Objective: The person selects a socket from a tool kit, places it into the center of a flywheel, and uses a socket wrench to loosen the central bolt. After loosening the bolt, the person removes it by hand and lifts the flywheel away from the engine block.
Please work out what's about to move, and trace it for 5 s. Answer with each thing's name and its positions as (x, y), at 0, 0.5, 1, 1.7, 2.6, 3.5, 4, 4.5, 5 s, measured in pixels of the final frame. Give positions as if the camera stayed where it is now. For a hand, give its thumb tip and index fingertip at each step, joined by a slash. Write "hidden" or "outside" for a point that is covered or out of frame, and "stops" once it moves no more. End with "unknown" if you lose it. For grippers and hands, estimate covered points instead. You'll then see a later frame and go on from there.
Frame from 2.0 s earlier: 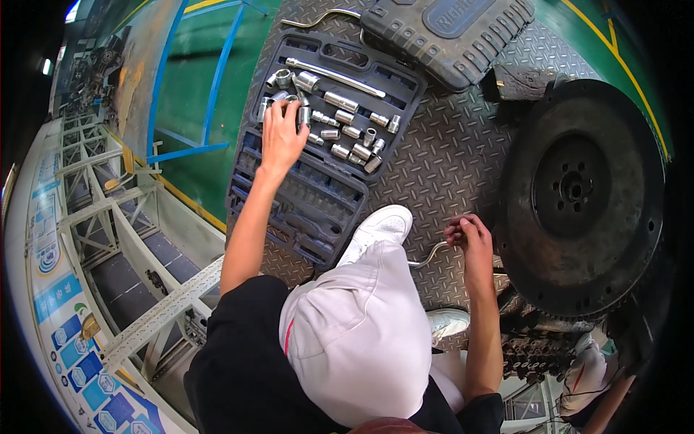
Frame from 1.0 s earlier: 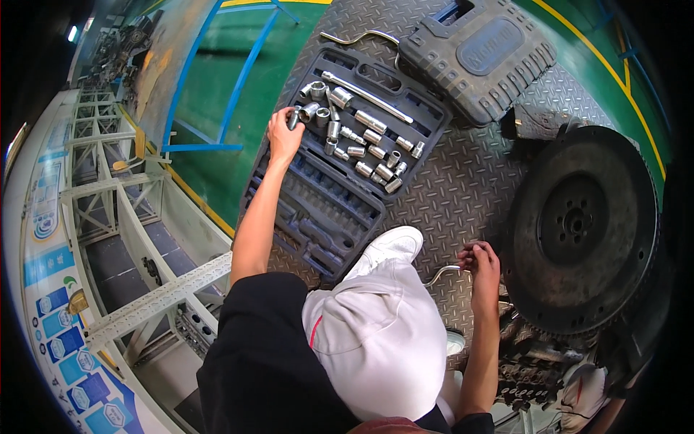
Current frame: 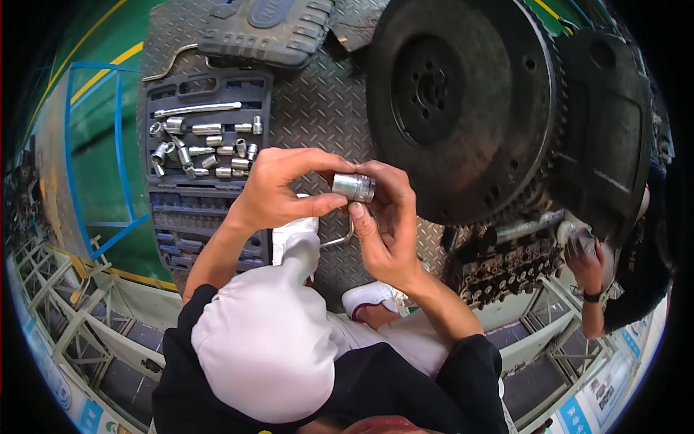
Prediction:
wide chrome socket: (354, 187) (350, 197) (351, 202) (350, 185) (366, 117) (432, 73) (441, 72) (298, 102) (178, 172)
left hand: (339, 203)/(346, 164) (338, 218)/(347, 177) (344, 223)/(350, 180) (348, 200)/(355, 162) (372, 139)/(370, 110) (435, 84)/(415, 72) (449, 88)/(423, 81) (320, 108)/(306, 94) (182, 173)/(175, 169)
right hand: (349, 209)/(369, 164) (351, 215)/(364, 180) (378, 180)/(349, 211) (380, 174)/(335, 202) (367, 170)/(329, 189) (344, 181)/(317, 198) (358, 171)/(333, 189) (356, 176)/(340, 186) (357, 177)/(345, 182)

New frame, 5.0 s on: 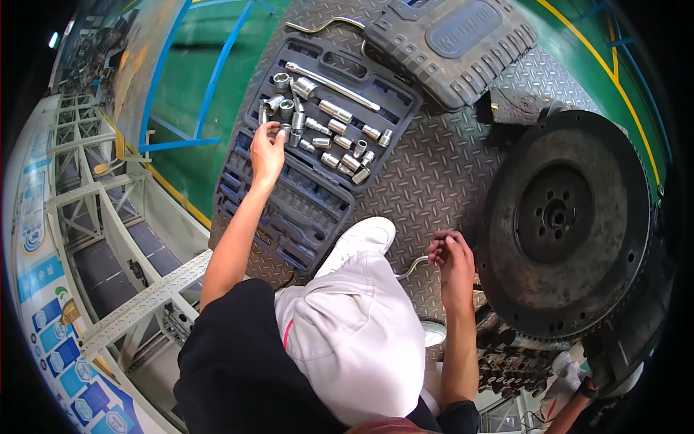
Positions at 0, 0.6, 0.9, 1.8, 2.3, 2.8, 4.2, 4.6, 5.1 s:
chrome socket: (330, 159) (330, 159) (334, 164) (520, 180) (538, 187) (570, 214) (541, 189) (426, 139) (445, 182)
left hand: (284, 133)/(278, 125) (322, 158)/(329, 148) (321, 165)/(331, 154) (504, 160)/(521, 163) (523, 164)/(541, 175) (549, 212)/(565, 191) (528, 179)/(543, 172) (413, 132)/(423, 116) (427, 186)/(442, 173)
right hand: (450, 238)/(437, 235) (451, 239)/(438, 236) (449, 240)/(439, 237) (426, 247)/(420, 243) (423, 248)/(417, 244) (422, 249)/(417, 244) (422, 245)/(417, 241) (428, 243)/(422, 240) (431, 241)/(425, 238)

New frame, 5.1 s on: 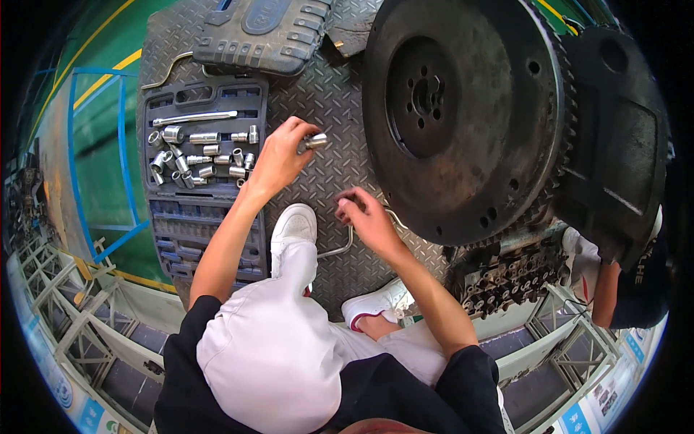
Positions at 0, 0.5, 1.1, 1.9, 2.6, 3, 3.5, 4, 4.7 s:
chrome socket: (316, 141) (332, 198) (220, 188) (221, 184) stops
chrome socket: (211, 150) (211, 150) (211, 150) (228, 136) (387, 79) (421, 83) (429, 84) (414, 77) (415, 76)
left hand: (310, 154)/(316, 134) (324, 206)/(338, 181) (221, 196)/(219, 184) (239, 146)/(226, 130) (367, 57)/(386, 51) (395, 55)/(422, 72) (410, 71)/(418, 62) (394, 61)/(406, 61) (384, 36)/(407, 67)
right hand: (342, 201)/(337, 201) (350, 197)/(336, 190) (336, 213)/(335, 208) (330, 211)/(330, 206) (329, 212)/(331, 205) (332, 213)/(332, 208) (333, 212)/(334, 207) stops

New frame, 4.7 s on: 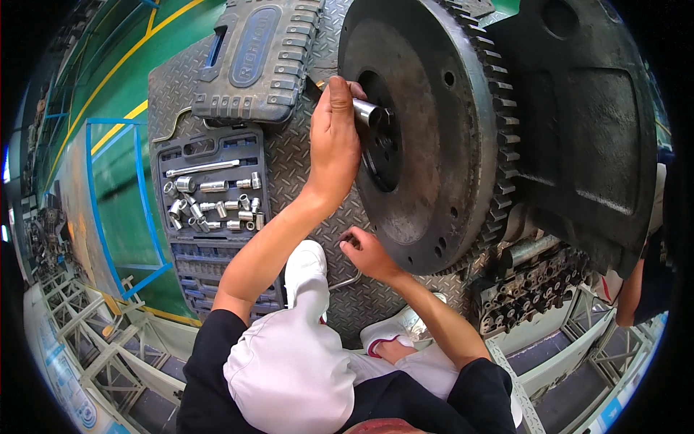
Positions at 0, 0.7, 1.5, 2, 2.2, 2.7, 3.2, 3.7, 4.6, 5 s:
chrome socket: (368, 113) (369, 116) (372, 118) (385, 116) (384, 115) (221, 201) (208, 208) (213, 208) (226, 208) (226, 208)
chrome socket: (208, 187) (208, 187) (208, 187) (208, 187) (208, 187) (208, 187) (208, 187) (208, 187) (306, 231) (304, 227)
left hand: (334, 80)/(367, 103) (349, 101)/(371, 103) (376, 120)/(369, 101) (389, 124)/(376, 102) (398, 128)/(378, 106) (226, 202)/(218, 197) (219, 223)/(217, 214) (212, 195)/(208, 182) (284, 237)/(287, 219) (284, 235)/(291, 208)
right hand: (343, 243)/(344, 239) (344, 236)/(345, 233) (345, 238)/(347, 234) (345, 236)/(346, 234) (346, 235)/(346, 237) (364, 233)/(364, 230) (356, 238)/(355, 236) (357, 234)/(357, 230) (313, 230)/(307, 220) (312, 227)/(309, 220)

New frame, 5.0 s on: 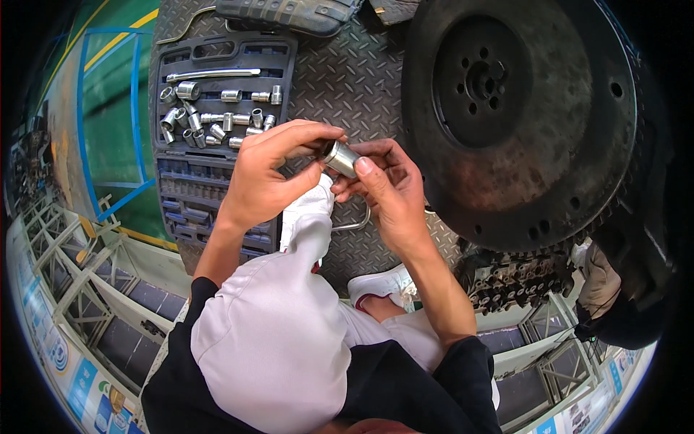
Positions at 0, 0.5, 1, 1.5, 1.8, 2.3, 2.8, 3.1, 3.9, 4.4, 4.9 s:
chrome socket: (343, 158) (351, 157) (443, 67) (486, 65) (493, 68) (495, 65) (481, 60) stops
ratchet wrench with black grip: hidden hidden hidden hidden hidden (498, 236) (498, 236) (487, 220) (449, 318) outside (473, 164)
left hand: (316, 164)/(336, 132) (324, 166)/(339, 131) (427, 90)/(423, 49) (477, 77)/(467, 49) (481, 80)/(485, 45) (489, 74)/(488, 51) (485, 46)/(476, 58) (489, 52)/(479, 38) (383, 166)/(380, 168) (363, 112)/(385, 110) (382, 6)/(431, 22)
right hand: (361, 160)/(351, 151) (374, 151)/(354, 149) (342, 169)/(315, 175) (349, 176)/(335, 176) (351, 174)/(336, 175) (349, 171)/(335, 175) (433, 218)/(448, 208) (467, 215)/(487, 213) (421, 309)/(418, 305) (371, 260)/(391, 216) (364, 182)/(393, 146)

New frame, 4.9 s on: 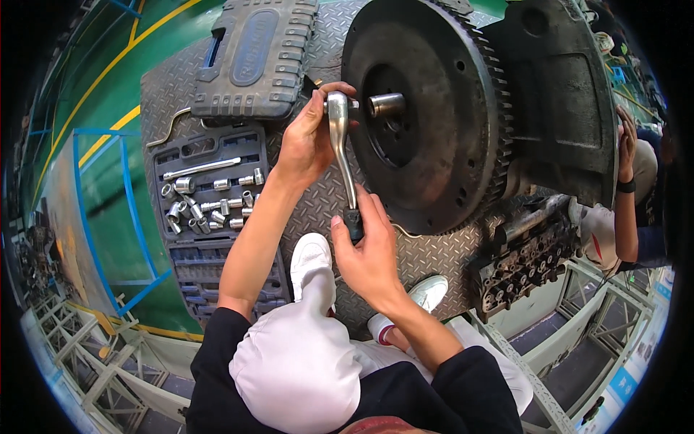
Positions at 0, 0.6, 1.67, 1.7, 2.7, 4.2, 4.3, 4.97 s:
ratchet wrench with black grip: (346, 174) (383, 149) (488, 169) (494, 165) (456, 130) (404, 146) (409, 147) (384, 157)
left hand: (309, 89)/(347, 86) (329, 98)/(363, 92) (331, 86)/(362, 94) (332, 87)/(363, 96) (339, 94)/(369, 101) (366, 80)/(365, 91) (369, 77)/(365, 89) (370, 86)/(366, 91)
right hand: (338, 222)/(353, 189) (399, 251)/(423, 199) (416, 275)/(447, 260) (405, 276)/(437, 262) (371, 255)/(393, 250) (329, 210)/(343, 195) (336, 218)/(348, 209) (339, 194)/(347, 179)

